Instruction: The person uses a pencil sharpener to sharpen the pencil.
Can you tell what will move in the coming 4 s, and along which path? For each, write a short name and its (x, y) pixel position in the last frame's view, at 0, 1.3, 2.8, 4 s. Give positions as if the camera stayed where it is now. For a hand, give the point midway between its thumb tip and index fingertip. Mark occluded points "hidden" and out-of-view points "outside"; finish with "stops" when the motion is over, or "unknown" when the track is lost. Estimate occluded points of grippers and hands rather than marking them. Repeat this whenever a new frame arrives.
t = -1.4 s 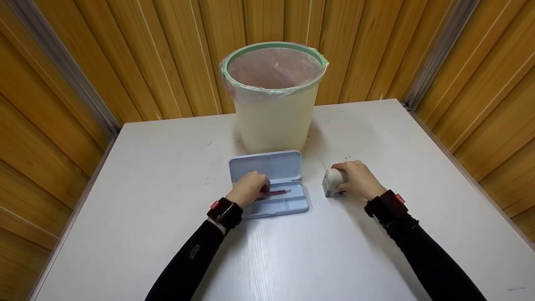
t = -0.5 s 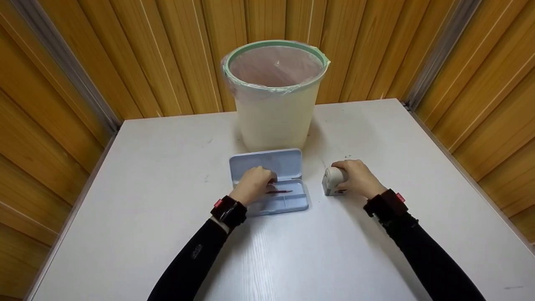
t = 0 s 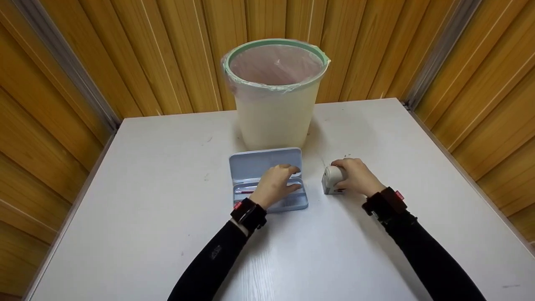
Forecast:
white hand-crank pencil sharpener: (333, 179) (332, 176) (321, 179) (312, 171)
left hand: (305, 182) (331, 180) (313, 181) (314, 181)
right hand: (338, 180) (339, 172) (328, 181) (320, 179)

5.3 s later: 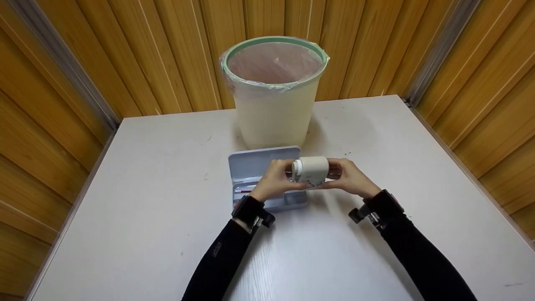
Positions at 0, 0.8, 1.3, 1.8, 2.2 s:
white hand-crank pencil sharpener: (312, 171) (308, 170) (307, 170) (301, 169) (301, 168)
clear plastic shavings drawer: hidden (323, 177) (324, 175) (328, 172) (331, 160)
right hand: (319, 180) (320, 179) (328, 178) (335, 176) (340, 164)

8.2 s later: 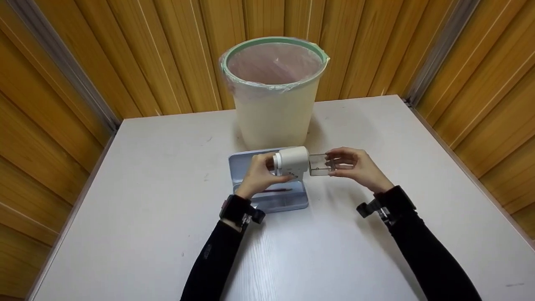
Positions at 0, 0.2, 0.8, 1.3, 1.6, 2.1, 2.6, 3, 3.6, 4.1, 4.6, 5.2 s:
white hand-crank pencil sharpener: hidden (293, 163) (297, 165) (298, 166) (298, 167) (300, 168) (301, 168) (301, 168) (302, 168) (305, 170) (323, 169) (336, 173)

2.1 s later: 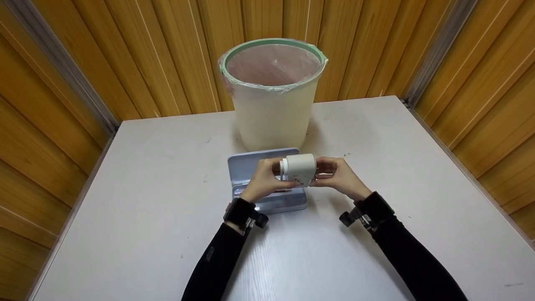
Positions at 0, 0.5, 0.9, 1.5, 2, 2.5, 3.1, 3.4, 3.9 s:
white hand-crank pencil sharpener: (299, 169) (300, 169) (300, 169) (301, 169) (304, 171) (322, 170) (335, 174) stops
left hand: (302, 178) (303, 178) (303, 178) (303, 177) (305, 178) (283, 169) (223, 164) (212, 168) (209, 168)
right hand: (313, 178) (311, 178) (310, 177) (309, 175) (311, 177) (329, 175) (344, 178) stops

